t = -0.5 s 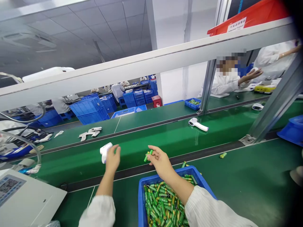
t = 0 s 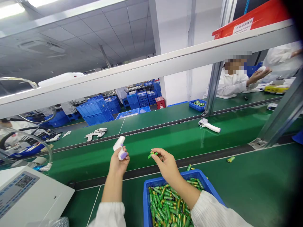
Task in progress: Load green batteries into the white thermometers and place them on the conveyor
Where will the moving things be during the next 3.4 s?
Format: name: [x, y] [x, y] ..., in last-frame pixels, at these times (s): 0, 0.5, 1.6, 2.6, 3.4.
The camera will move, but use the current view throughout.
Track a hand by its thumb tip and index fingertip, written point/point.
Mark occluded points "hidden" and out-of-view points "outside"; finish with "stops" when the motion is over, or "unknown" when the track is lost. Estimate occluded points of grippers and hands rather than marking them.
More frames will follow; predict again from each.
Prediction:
white thermometer with purple trim: [120, 148] [135, 159] [134, 164] [133, 165] [136, 153]
pair of green batteries: [152, 154] [140, 168] [143, 171] hidden hidden
left hand: [123, 148]/[127, 148] [136, 155]/[143, 156] [143, 157]/[148, 161] [145, 157]/[149, 160] [146, 155]/[141, 152]
right hand: [153, 155]/[151, 151] [148, 173]/[138, 174] [149, 169]/[140, 166] [146, 173]/[142, 161] [151, 159]/[151, 155]

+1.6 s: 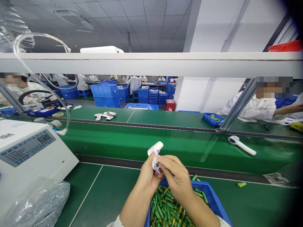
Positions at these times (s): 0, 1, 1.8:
white thermometer with purple trim: [155, 156] [155, 157] [151, 145]
left hand: [154, 152]/[159, 157] [157, 153]/[161, 157] [155, 150]/[150, 146]
right hand: [163, 166]/[156, 159] [160, 168]/[158, 155] [163, 157]/[161, 152]

